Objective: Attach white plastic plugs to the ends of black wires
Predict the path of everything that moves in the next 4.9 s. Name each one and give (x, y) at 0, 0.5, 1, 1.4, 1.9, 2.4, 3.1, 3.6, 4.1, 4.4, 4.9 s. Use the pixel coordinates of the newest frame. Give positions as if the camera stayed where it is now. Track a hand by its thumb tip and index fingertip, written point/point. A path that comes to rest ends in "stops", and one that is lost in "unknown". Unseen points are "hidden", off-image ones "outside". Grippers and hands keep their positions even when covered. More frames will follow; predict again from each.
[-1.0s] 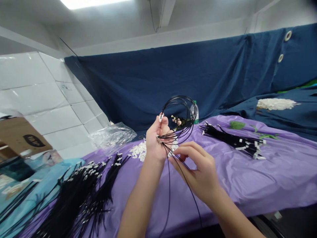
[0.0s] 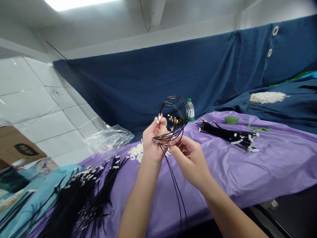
black wire bundle with white plugs on both ends: (176, 131) (171, 128) (174, 128) (184, 136) (192, 147) (191, 150) (190, 152) (193, 149) (182, 136) (185, 137) (187, 139)
left hand: (158, 118)/(161, 118) (155, 119)/(158, 118) (156, 119)/(158, 120) (163, 117)/(164, 119) (180, 123)/(181, 121) (181, 126)/(183, 123) (188, 130)/(186, 126) (177, 123)/(177, 122) (158, 118)/(157, 117) (164, 119)/(161, 118) (164, 118)/(164, 118)
right hand: (171, 147)/(170, 151) (198, 138)/(193, 139) (256, 130)/(246, 135) (280, 150)/(278, 154) (199, 143)/(196, 140) (198, 145)/(195, 143) (197, 144)/(192, 145) (203, 146)/(202, 140) (183, 159)/(184, 163) (202, 144)/(196, 143) (283, 132)/(269, 129)

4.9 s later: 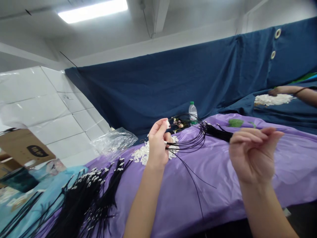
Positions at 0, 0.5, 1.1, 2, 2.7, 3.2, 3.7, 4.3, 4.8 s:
black wire bundle with white plugs on both ends: (190, 141) (194, 151) (193, 151) (193, 152) (180, 138) (170, 135) (178, 134) (193, 151) (193, 152)
left hand: (168, 121)/(167, 121) (180, 130)/(182, 125) (183, 135)/(185, 128) (188, 133)/(187, 128) (155, 119)/(156, 117) (152, 120)/(154, 121) (153, 119)/(153, 118) (182, 128)/(183, 125) (183, 129)/(184, 125)
right hand: (284, 134)/(271, 131) (199, 150)/(199, 150) (198, 151)/(199, 150) (195, 144)/(195, 146) (203, 151)/(198, 149) (203, 190)/(199, 190) (275, 179)/(264, 169) (198, 146)/(195, 144) (198, 146)/(196, 144)

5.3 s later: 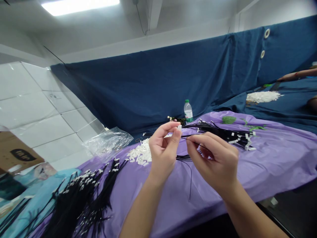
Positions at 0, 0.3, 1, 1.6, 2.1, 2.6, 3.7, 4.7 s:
black wire bundle with white plugs on both ends: (185, 152) (184, 152) (165, 129) (167, 131) (191, 144) (191, 144) (191, 145) (193, 151)
left hand: (181, 130)/(180, 124) (180, 129)/(179, 124) (146, 118)/(147, 119) (150, 119)/(150, 120) (177, 126)/(178, 121) (180, 129)/(182, 123) (183, 131)/(184, 125) (189, 132)/(189, 128)
right hand: (190, 143)/(188, 144) (188, 142)/(185, 144) (184, 158)/(174, 156) (228, 144)/(216, 142) (198, 148)/(196, 149) (196, 148)/(195, 150) (197, 145)/(196, 149) (195, 144)/(196, 139)

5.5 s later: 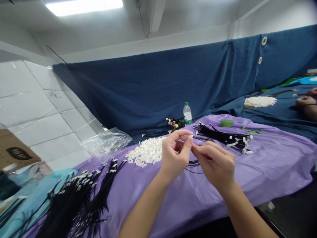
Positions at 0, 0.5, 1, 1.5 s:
right hand: (194, 150)/(196, 158) (193, 147)/(194, 151) (194, 145)/(193, 145) (192, 145)/(191, 147)

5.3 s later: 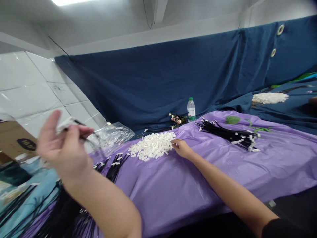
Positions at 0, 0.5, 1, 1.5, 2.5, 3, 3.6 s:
black wire bundle with one white plug: hidden (167, 114) (196, 150) (195, 152) (193, 153) (192, 154) (186, 152)
small white plastic plug: (173, 143) (199, 123) (177, 137) (172, 146) (171, 147) (169, 145) (163, 144)
right hand: (171, 144)/(171, 143) (198, 124)/(197, 122) (176, 138)/(176, 139) (172, 148)/(174, 146) (173, 149)/(172, 148) (172, 149)/(173, 152) (188, 135)/(185, 134)

